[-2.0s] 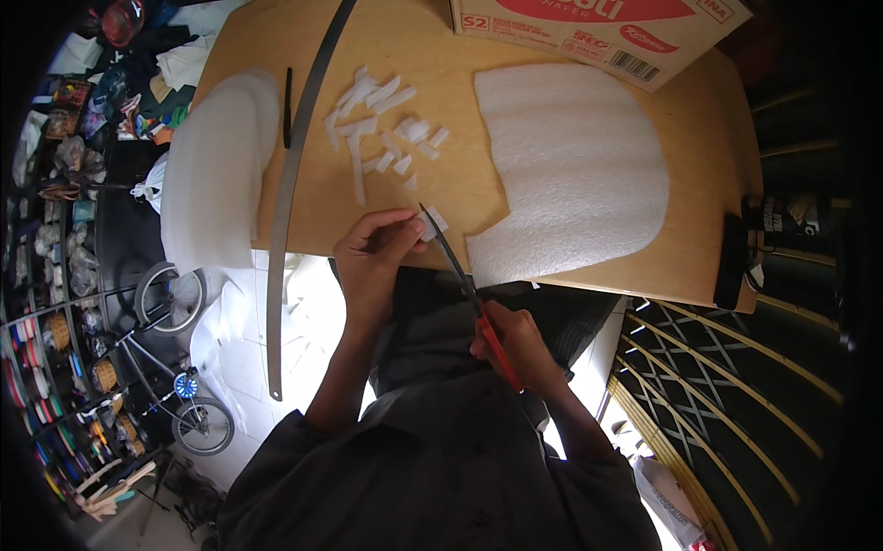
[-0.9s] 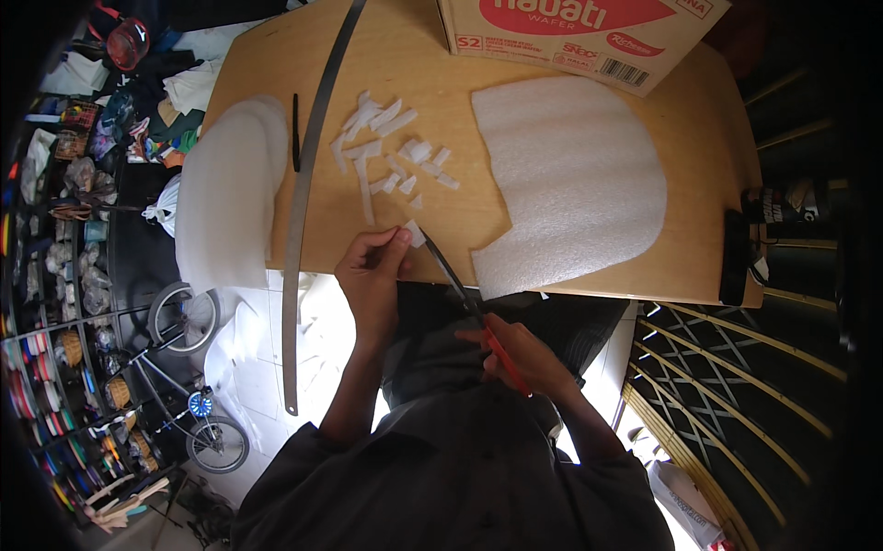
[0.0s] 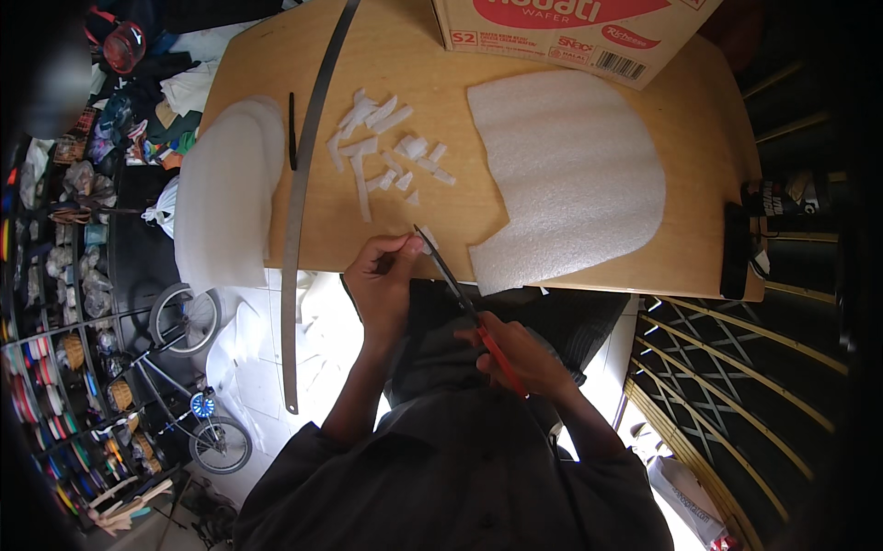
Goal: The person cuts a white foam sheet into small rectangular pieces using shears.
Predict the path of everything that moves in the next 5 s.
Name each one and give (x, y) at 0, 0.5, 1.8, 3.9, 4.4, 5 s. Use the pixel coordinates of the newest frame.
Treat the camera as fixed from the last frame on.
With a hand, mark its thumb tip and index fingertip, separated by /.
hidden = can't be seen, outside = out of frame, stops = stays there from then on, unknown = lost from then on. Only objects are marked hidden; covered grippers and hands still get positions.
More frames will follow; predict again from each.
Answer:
red-handled shears: (472, 313) (472, 311) (560, 361) (551, 345) (546, 345) (551, 330)
rounded white foam sheet: (573, 175) (573, 175) (573, 175) (571, 202) (573, 215) (571, 214)
left hand: (415, 242)/(411, 241) (418, 239)/(414, 238) (498, 290)/(501, 239) (495, 290)/(495, 280) stops
right hand: (469, 362)/(475, 337) (472, 345)/(473, 333) (554, 397)/(553, 383) (540, 369)/(551, 392) (526, 365)/(540, 396) (533, 348)/(553, 386)

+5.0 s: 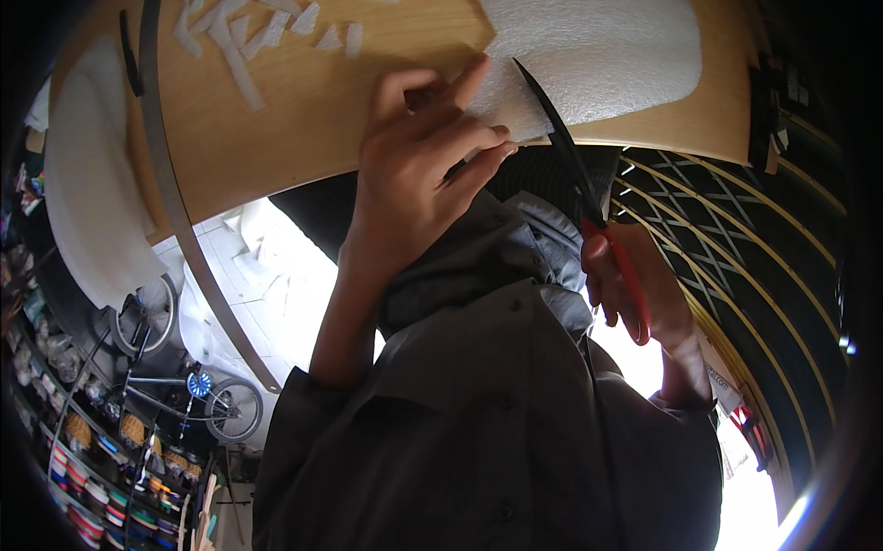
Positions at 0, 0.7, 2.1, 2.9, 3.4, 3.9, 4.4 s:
red-handled shears: (589, 207) (587, 191) (584, 160) (546, 185) (509, 202) (499, 204) (487, 200)
rounded white foam sheet: (590, 41) (588, 36) (596, 27) outside stops
left hand: (502, 148)/(491, 143) (502, 146)/(489, 143) (508, 154)/(494, 144) (306, 109)/(342, 106) (397, 114)/(392, 118) (408, 115)/(404, 130) (416, 139)/(407, 163)
right hand: (578, 242)/(595, 280) (577, 221)/(586, 267) (571, 173)/(595, 242) (545, 279)/(535, 210) (511, 255)/(502, 234) (504, 247)/(504, 247) (485, 232)/(497, 244)

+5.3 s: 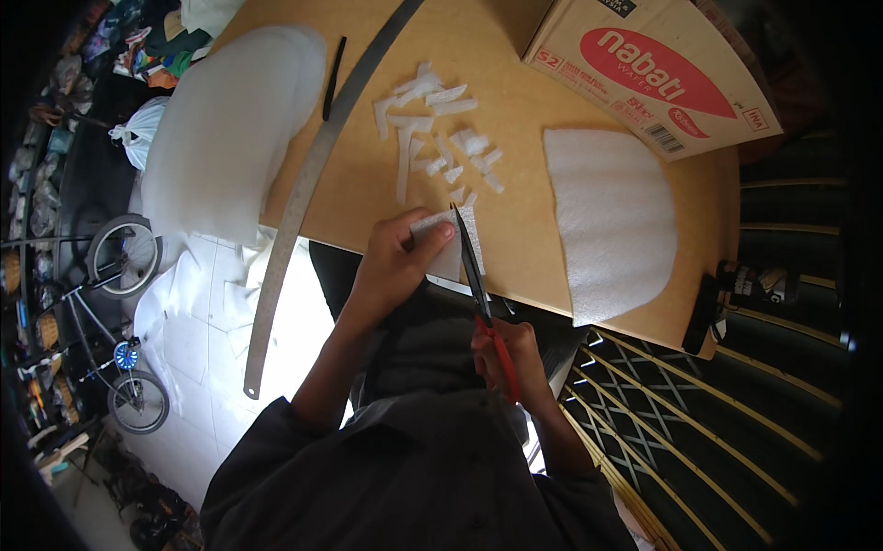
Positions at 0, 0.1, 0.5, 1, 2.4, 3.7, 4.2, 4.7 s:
red-handled shears: (483, 306) (485, 303) (489, 292) (495, 281) (494, 328) (515, 277) (510, 301) (503, 330)
squarish white foam piece: (441, 244) (440, 241) (441, 243) (433, 225) (481, 242) (469, 260) (464, 222) (482, 247)
left hand: (449, 228)/(446, 239) (449, 225)/(447, 237) (453, 226)/(449, 239) (435, 210)/(430, 210) (486, 230)/(472, 243) (484, 249)/(477, 255) (459, 226)/(451, 239) (480, 244)/(464, 261)
right hand: (473, 344)/(471, 346) (473, 340)/(474, 341) (474, 321)/(483, 330) (476, 315)/(489, 318) (476, 369)/(478, 353) (517, 296)/(499, 314) (503, 334)/(496, 336) (484, 371)/(491, 358)

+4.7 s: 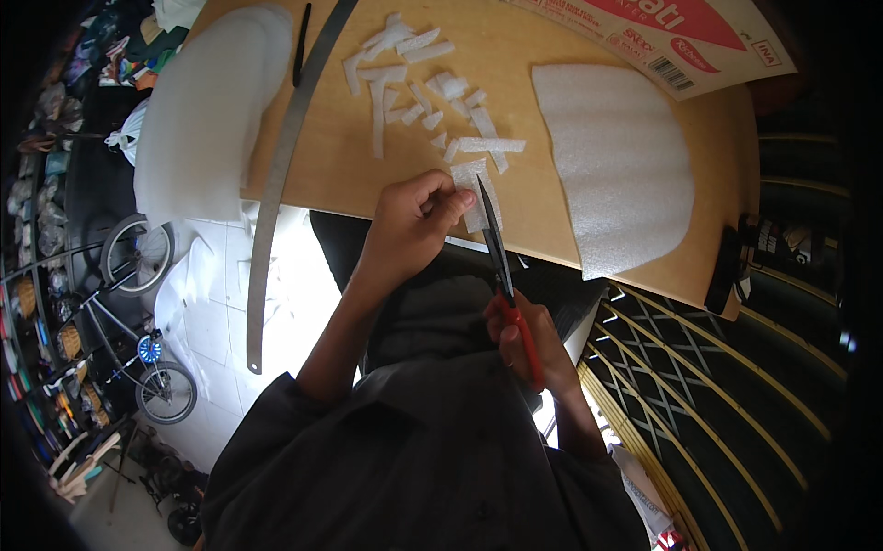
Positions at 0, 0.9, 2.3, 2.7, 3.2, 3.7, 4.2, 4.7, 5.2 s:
red-handled shears: (506, 287) (504, 287) (496, 275) (494, 273) (529, 243) (506, 253) (504, 261) stops
squarish white foam piece: (472, 197) (466, 211) (453, 188) (462, 194) (482, 215) (426, 165) (459, 182) stops
left hand: (469, 194)/(453, 213) (471, 211)/(451, 225) (468, 187)/(468, 196) (478, 198)/(477, 198) (489, 221)/(489, 217) (423, 175)/(434, 197) (468, 190)/(452, 220) (470, 200)/(462, 210) (470, 192)/(468, 206)
right hand: (487, 332)/(495, 318) (489, 321)/(498, 326) (479, 317)/(481, 300) (479, 297)/(480, 304) (522, 272)/(508, 280) (493, 291)/(493, 294) (483, 298)/(497, 289) (483, 303)/(498, 297) (481, 297)/(498, 297)

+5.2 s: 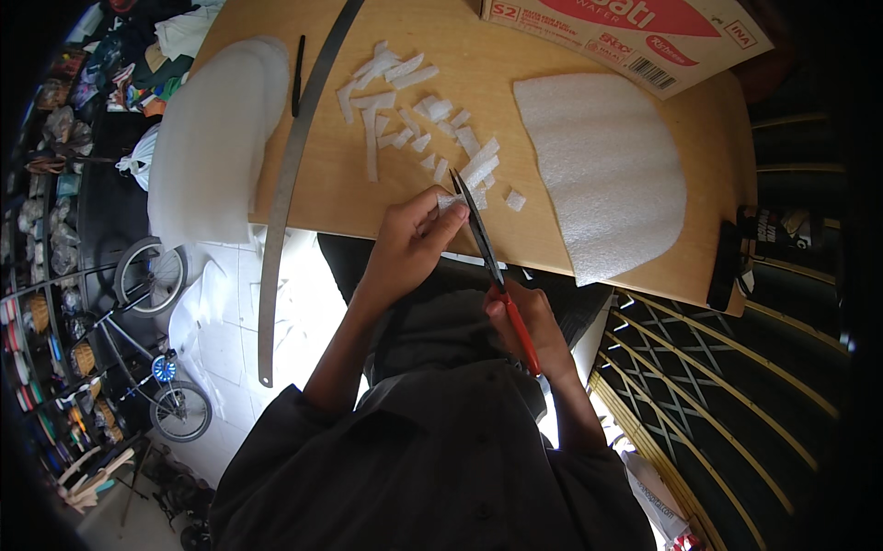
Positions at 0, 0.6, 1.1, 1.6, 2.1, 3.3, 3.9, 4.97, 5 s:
red-handled shears: (495, 275) (497, 275) (494, 279) (495, 280) (520, 245) (497, 292) (494, 294) (535, 281) (536, 281)
narrow white foam strip: hidden hidden hidden hidden hidden (481, 190) (488, 218) (503, 174) (502, 174)
left hand: (460, 208)/(461, 222) (459, 201)/(457, 219) (461, 200)/(460, 216) (462, 210)/(458, 225) (426, 176)/(415, 172) (457, 209)/(451, 216) (464, 230)/(458, 232) (487, 194)/(478, 179) (488, 192)/(477, 179)
right hand: (478, 307)/(495, 307) (481, 309)/(497, 310) (478, 315)/(493, 314) (478, 307)/(494, 322) (514, 265)/(511, 277) (489, 328)/(499, 317) (483, 325)/(491, 328) (519, 309)/(524, 320) (521, 312)/(525, 321)

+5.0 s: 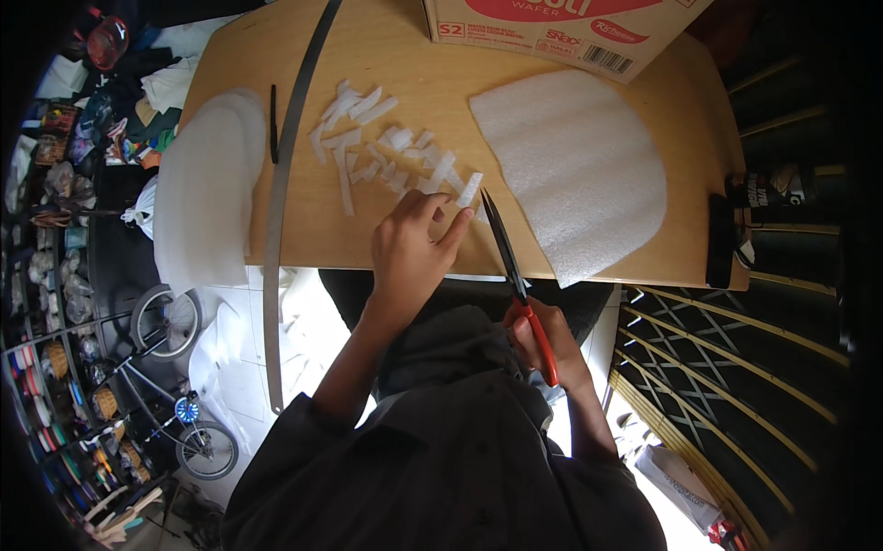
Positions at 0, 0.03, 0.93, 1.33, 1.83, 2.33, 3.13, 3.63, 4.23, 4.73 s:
red-handled shears: (519, 289) (519, 289) (500, 305) (494, 300) (497, 283) (531, 290) (523, 289) (507, 292) (485, 290) (478, 292)
narrow white foam strip: (469, 190) (469, 190) (473, 239) (459, 242) hidden hidden hidden hidden hidden hidden
short white foam strip: hidden hidden hidden hidden hidden hidden (426, 159) (434, 180) (442, 229) (406, 217)
left hand: (457, 213)/(446, 199) (459, 210)/(446, 199) (456, 244)/(458, 238) (451, 249)/(454, 243) (394, 202)/(387, 176) (442, 229)/(451, 199) (416, 175)/(412, 160) (424, 186)/(425, 170) (441, 235)/(438, 221) (402, 227)/(407, 209)
right hand: (504, 319)/(515, 329) (505, 321)/(515, 329) (488, 339)/(499, 340) (482, 332)/(501, 340) (487, 319)/(502, 324) (534, 331)/(526, 332) (525, 329)/(518, 333) (502, 341)/(503, 324) (480, 325)/(483, 323) (470, 329)/(478, 329)

